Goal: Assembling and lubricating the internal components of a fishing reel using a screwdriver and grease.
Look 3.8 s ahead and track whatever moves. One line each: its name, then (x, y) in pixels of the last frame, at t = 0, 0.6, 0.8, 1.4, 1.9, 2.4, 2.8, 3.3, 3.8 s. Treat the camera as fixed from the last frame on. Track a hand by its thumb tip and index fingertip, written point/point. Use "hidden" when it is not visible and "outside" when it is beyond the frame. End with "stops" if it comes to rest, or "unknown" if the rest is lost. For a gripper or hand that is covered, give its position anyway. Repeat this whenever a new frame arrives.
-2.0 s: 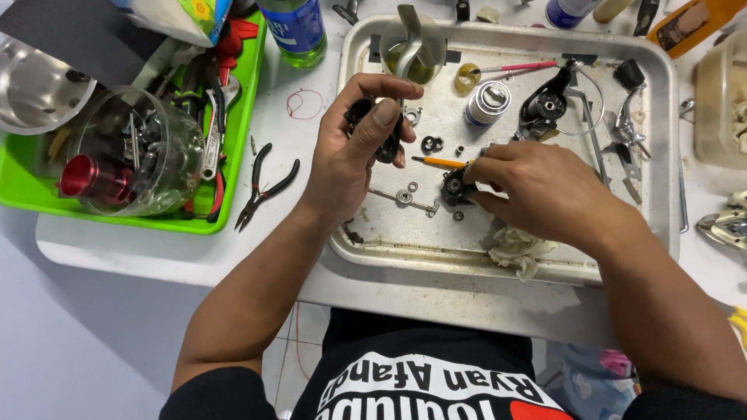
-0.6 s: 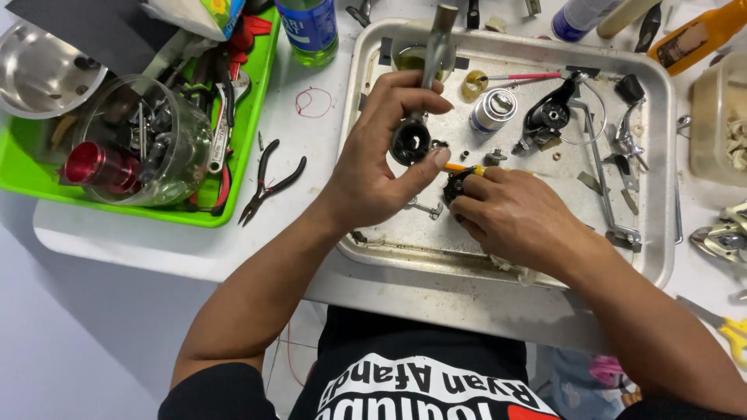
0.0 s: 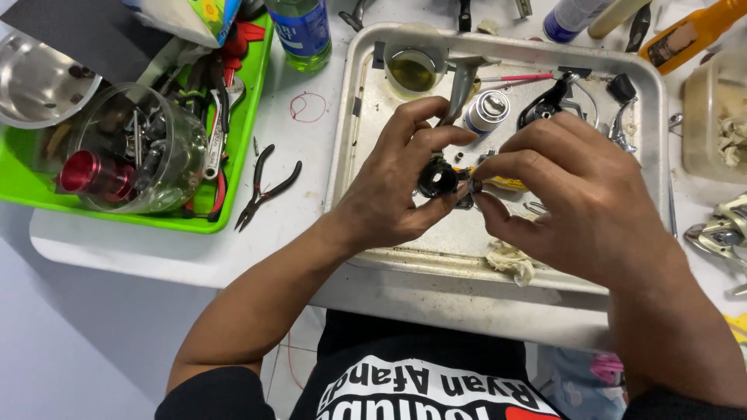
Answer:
black reel body with silver foot: (441, 169) (423, 156) (419, 150) (434, 172) (437, 176) (432, 173) stops
small steel ball bearing: (475, 186) (492, 160) (478, 157) (445, 182) hidden hidden hidden hidden hidden
left hand: (467, 188)/(469, 134) (454, 179)/(455, 143) (456, 170)/(465, 141) (450, 193)/(474, 139) (458, 192)/(476, 137) (451, 187)/(471, 129) (451, 189)/(474, 132) (455, 179)/(468, 129) (452, 177)/(465, 123)
right hand: (472, 182)/(480, 170) (493, 153)/(507, 143) (472, 156)/(486, 142) (445, 177)/(459, 172) (451, 201)/(468, 186) (464, 215)/(450, 207) (479, 223)/(454, 214) (448, 240)/(451, 232) (456, 245)/(446, 225)

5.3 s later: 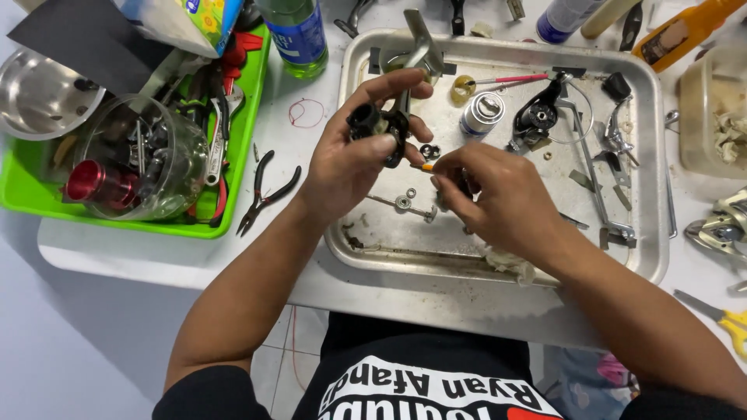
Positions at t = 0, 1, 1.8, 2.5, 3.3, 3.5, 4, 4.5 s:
black reel body with silver foot: (386, 126) (407, 162) (388, 113) (388, 137) (411, 152) (419, 155) (424, 158) (425, 161)
black and orange screwdriver: (492, 211) (492, 211) (492, 211) (521, 215) (465, 175) (454, 174) (454, 178) (461, 182)
left hand: (394, 142)/(419, 79) (399, 168)/(421, 124) (377, 100)/(394, 98) (374, 102)/(421, 105) (400, 124)/(438, 125) (411, 132)/(444, 129) (419, 134)/(453, 134) (421, 136)/(452, 138)
right hand: (435, 183)/(439, 177) (502, 134)/(495, 121) (499, 205)/(510, 199) (525, 220)/(523, 200) (445, 180)/(446, 140) (439, 180)/(445, 147) (438, 184)/(447, 155) (434, 187)/(454, 164)

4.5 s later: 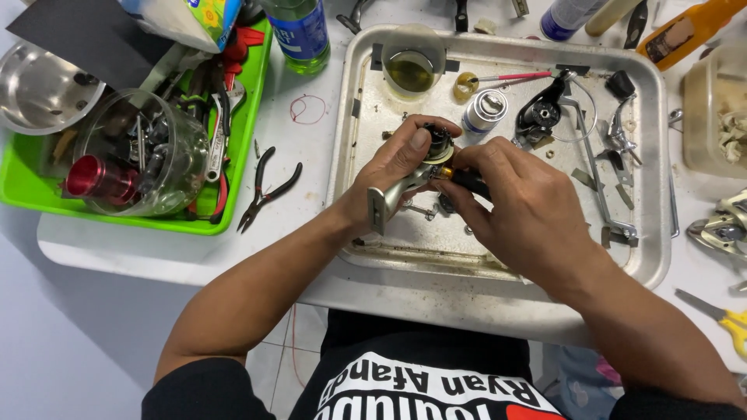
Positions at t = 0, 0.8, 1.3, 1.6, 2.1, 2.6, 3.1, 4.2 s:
black reel body with silver foot: (430, 159) (420, 147) (396, 134) (395, 129) (402, 131) (389, 125) (381, 117) (376, 125)
black and orange screwdriver: (467, 180) (486, 178) (475, 238) (479, 244) (501, 257) stops
crumpled white tissue: (517, 254) (517, 254) (533, 256) (539, 256) (545, 256) (563, 241) (553, 202) (516, 244)
left hand: (426, 133)/(456, 135) (416, 124)/(446, 119) (404, 102)/(387, 100) (392, 98)/(410, 85) (387, 99)/(409, 98) (371, 93)/(394, 89) (362, 85)/(384, 85) (396, 103)/(383, 112)
right hand: (438, 185)/(458, 161) (457, 189)/(477, 156) (471, 252)/(479, 240) (481, 256)/(485, 231) (534, 263)/(541, 256) (571, 257)/(569, 247) (569, 212)/(573, 205) (475, 197)/(488, 190)

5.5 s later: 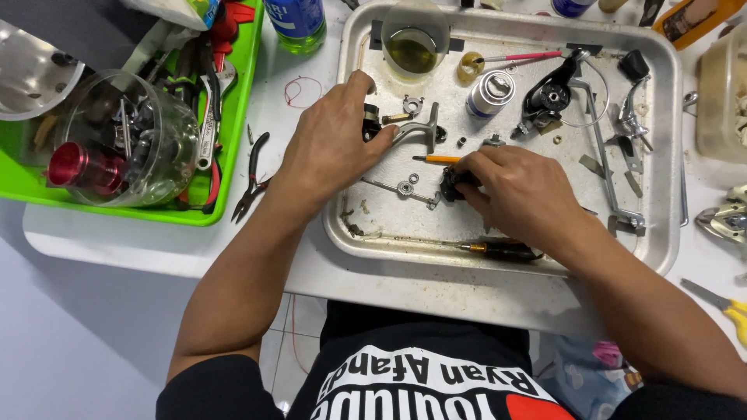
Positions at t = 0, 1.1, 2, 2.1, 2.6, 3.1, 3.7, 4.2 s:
small steel ball bearing: hidden hidden (464, 188) (465, 188) (459, 169) hidden hidden hidden
black reel side cover: (455, 184) (461, 185) (473, 190) (474, 191) (466, 163) (468, 167) (465, 172) (463, 191)
left hand: (393, 129)/(368, 99) (438, 179)/(432, 177) (451, 181)/(447, 188) (459, 180)/(452, 186) (454, 166)/(441, 170) (457, 171)/(441, 175) (454, 171)/(440, 177) (455, 184)/(445, 187)
right hand: (460, 185)/(465, 169) (476, 172)/(482, 170) (484, 174)/(485, 179) (482, 174)/(483, 177) (468, 178)/(470, 164) (471, 169)/(480, 157) (468, 173)/(475, 166) (469, 200)/(473, 187)

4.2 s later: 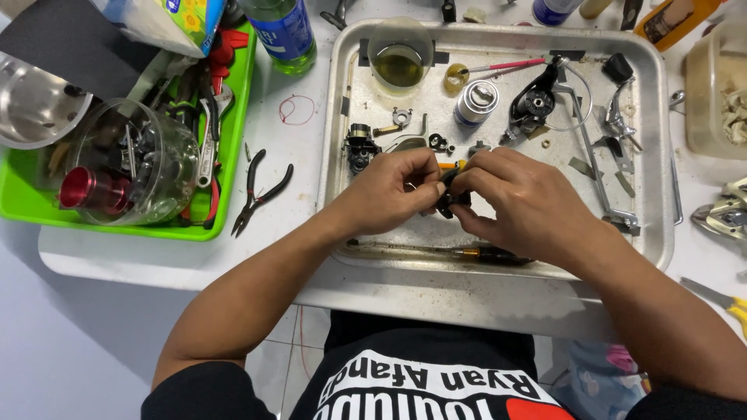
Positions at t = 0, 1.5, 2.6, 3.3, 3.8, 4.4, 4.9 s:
small steel ball bearing: hidden hidden (520, 125) (524, 126) (544, 102) (507, 140) (504, 146)
black reel side cover: (451, 195) (469, 208) stops
metal drive gear with shaft: (479, 148) hidden (482, 131) (492, 121) (502, 112) (490, 140) (486, 145)
left hand: (441, 189)/(431, 192) (474, 135)/(464, 139) (475, 136)/(462, 128) (495, 130)/(485, 126) (502, 115)/(502, 110) (477, 150)/(481, 129) (474, 155)/(478, 139)
right hand: (456, 203)/(459, 190) (521, 133)/(527, 124) (522, 130)/(525, 120) (530, 127)/(534, 117) (549, 106)/(553, 96) (510, 145)/(521, 133) (504, 152)/(513, 136)

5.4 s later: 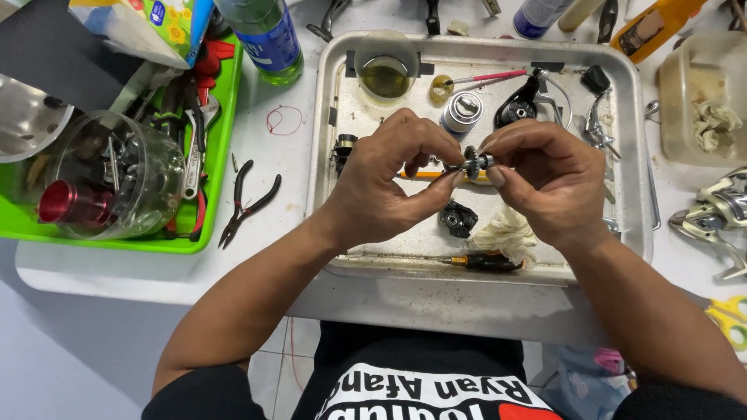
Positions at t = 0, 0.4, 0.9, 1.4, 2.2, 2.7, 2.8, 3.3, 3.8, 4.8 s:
small steel ball bearing: (486, 161) (484, 161) (486, 156) (483, 152) (460, 158) hidden hidden hidden hidden hidden
crumpled white tissue: (505, 234) (505, 234) (505, 234) (505, 234) (505, 234) (503, 231) (507, 234) (514, 240) (514, 240) (528, 196)
metal drive gear with shaft: (469, 163) (467, 162) (469, 160) (462, 156) (448, 137) (460, 155) (467, 163) (476, 175) (537, 162) (540, 174)
left hand: (457, 176)/(456, 167) (456, 175)/(455, 169) (458, 167)/(458, 158) (452, 165)/(449, 155) (438, 145)/(436, 130) (450, 162)/(445, 144) (456, 172)/(455, 152) (464, 182)/(463, 167) (483, 214)/(508, 158) (525, 193)/(535, 152)
right hand: (493, 173)/(496, 150) (486, 174)/(494, 151) (491, 167)/(492, 145) (489, 163)/(491, 143) (491, 221)/(495, 185) (508, 238)/(524, 238) (509, 243)/(505, 216) (487, 188)/(490, 176) (547, 172)/(551, 167) (537, 180)/(552, 166)

